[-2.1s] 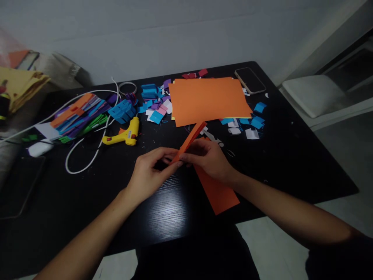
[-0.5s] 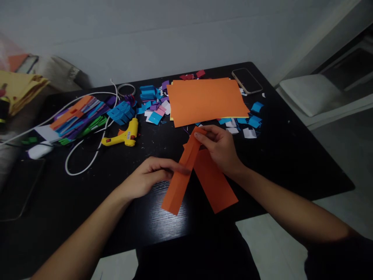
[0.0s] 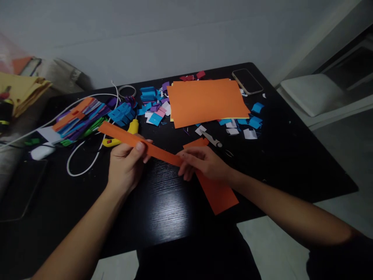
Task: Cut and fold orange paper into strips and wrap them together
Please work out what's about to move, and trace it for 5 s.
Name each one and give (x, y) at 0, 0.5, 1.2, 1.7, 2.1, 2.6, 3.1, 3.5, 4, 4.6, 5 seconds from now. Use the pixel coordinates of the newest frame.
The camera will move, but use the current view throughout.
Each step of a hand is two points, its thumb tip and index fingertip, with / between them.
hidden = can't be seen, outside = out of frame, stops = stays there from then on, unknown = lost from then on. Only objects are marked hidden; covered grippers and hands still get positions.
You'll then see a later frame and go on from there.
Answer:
narrow orange paper strip: (142, 145) (162, 160) (169, 152) (171, 154) (169, 155) (170, 157) (171, 159) (170, 159) (169, 159) (169, 154) (171, 148)
left hand: (147, 144)/(148, 146) (161, 144)/(160, 145) (159, 144)/(166, 165) (168, 151)/(164, 159) (164, 147)/(162, 151) (161, 146)/(160, 155) (162, 146)/(160, 157) (162, 145)/(160, 156) (162, 145)/(161, 155) (161, 144)/(160, 152) (162, 146)/(160, 149)
right hand: (178, 154)/(175, 160) (178, 177)/(172, 168) (175, 163)/(179, 171) (172, 177)/(176, 170) (173, 181)/(174, 177) (175, 180)/(176, 171) (176, 187)/(172, 176) (177, 186)/(172, 176) (175, 187)/(172, 178) (175, 172)/(179, 166) (179, 160)/(188, 151)

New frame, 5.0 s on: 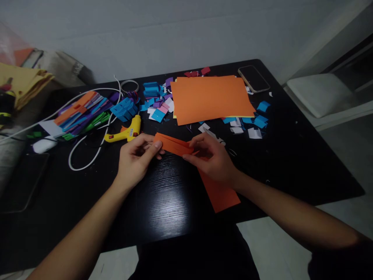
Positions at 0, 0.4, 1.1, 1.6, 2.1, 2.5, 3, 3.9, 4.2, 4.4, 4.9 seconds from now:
narrow orange paper strip: (174, 145) (172, 148) (181, 159) (186, 163) (187, 165) (187, 165) (187, 166) (187, 168) (178, 161) (170, 154) (166, 149)
left hand: (165, 143)/(162, 146) (164, 142)/(161, 145) (174, 154)/(170, 158) (176, 157)/(175, 150) (177, 158)/(177, 150) (176, 157)/(175, 150) (178, 158)/(177, 155) (180, 157)/(178, 162) (170, 151)/(170, 156) (160, 144)/(159, 148) (152, 140)/(152, 143)
right hand: (182, 157)/(191, 149) (182, 161)/(187, 158) (181, 160)/(180, 147) (182, 159)/(180, 148) (184, 158)/(179, 150) (184, 158)/(179, 150) (183, 157)/(180, 151) (181, 161)/(178, 157) (182, 159)/(178, 154) (184, 157)/(183, 151) (185, 155)/(187, 153)

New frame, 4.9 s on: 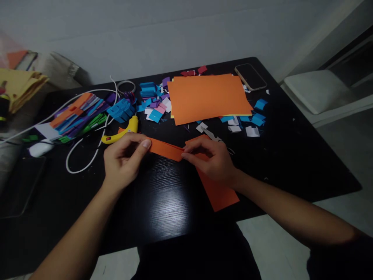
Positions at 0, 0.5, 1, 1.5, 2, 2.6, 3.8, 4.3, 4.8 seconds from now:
narrow orange paper strip: (163, 149) (163, 149) (154, 144) (164, 148) (163, 148) (166, 147) (174, 146) stops
left hand: (149, 141)/(149, 144) (149, 140)/(150, 144) (147, 142)/(148, 144) (149, 142)/(150, 144) (151, 140)/(150, 143) (152, 139)/(152, 142) (159, 141)/(160, 146) (160, 140)/(160, 146) (161, 145)/(162, 149)
right hand: (182, 155)/(184, 153) (183, 156)/(187, 150) (183, 151)/(187, 150) (180, 157)/(184, 150) (181, 155)/(184, 152) (184, 150)/(188, 146) (184, 146)/(187, 140) (184, 145)/(185, 148) (188, 140)/(188, 142)

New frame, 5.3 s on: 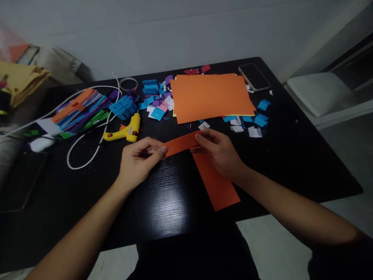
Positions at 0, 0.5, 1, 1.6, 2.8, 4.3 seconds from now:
narrow orange paper strip: (180, 144) (180, 143) (181, 143) (189, 163) (184, 154) (180, 160)
left hand: (166, 147)/(166, 150) (166, 147)/(165, 150) (168, 149)/(166, 151) (179, 170)/(178, 171) (181, 158)/(178, 148) (178, 154)/(179, 158)
right hand: (195, 135)/(195, 136) (196, 134)/(197, 135) (197, 133)/(198, 134) (190, 140)/(189, 140) (183, 153)/(185, 147) (179, 158)/(182, 152)

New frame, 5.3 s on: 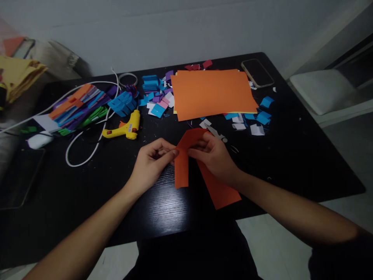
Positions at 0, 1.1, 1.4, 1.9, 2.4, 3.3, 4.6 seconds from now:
narrow orange paper strip: (182, 155) (182, 154) (182, 161) (181, 151) (183, 169) (178, 148) (177, 142)
left hand: (181, 151)/(178, 153) (180, 151)/(178, 152) (179, 151)/(179, 151) (177, 149)/(178, 150) (174, 149)/(177, 148) (168, 141)/(168, 139) (161, 137)/(159, 137)
right hand: (183, 151)/(188, 140) (183, 151)/(189, 142) (184, 151)/(189, 142) (183, 150)/(186, 144) (188, 148)/(183, 148) (185, 148)/(184, 144) (190, 140)/(191, 140)

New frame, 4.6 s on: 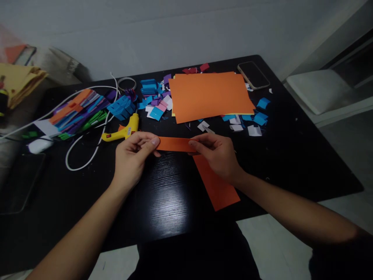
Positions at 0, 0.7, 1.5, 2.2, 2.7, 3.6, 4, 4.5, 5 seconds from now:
narrow orange paper strip: (175, 145) (176, 144) (173, 155) (186, 167) (189, 174) (189, 175) (177, 154) (176, 146) (177, 145)
left hand: (159, 140)/(158, 139) (162, 138)/(161, 142) (161, 142)/(161, 145) (175, 153)/(173, 155) (180, 158)/(177, 162) (180, 158)/(177, 161) (175, 152)/(173, 154) (167, 145)/(166, 145) (163, 142)/(164, 144)
right hand: (188, 142)/(189, 142) (188, 142)/(189, 142) (180, 162)/(184, 161) (177, 164)/(181, 168) (177, 163)/(185, 168) (180, 156)/(182, 158) (186, 145)/(190, 142) (187, 141)/(190, 142) (189, 139)/(191, 141)

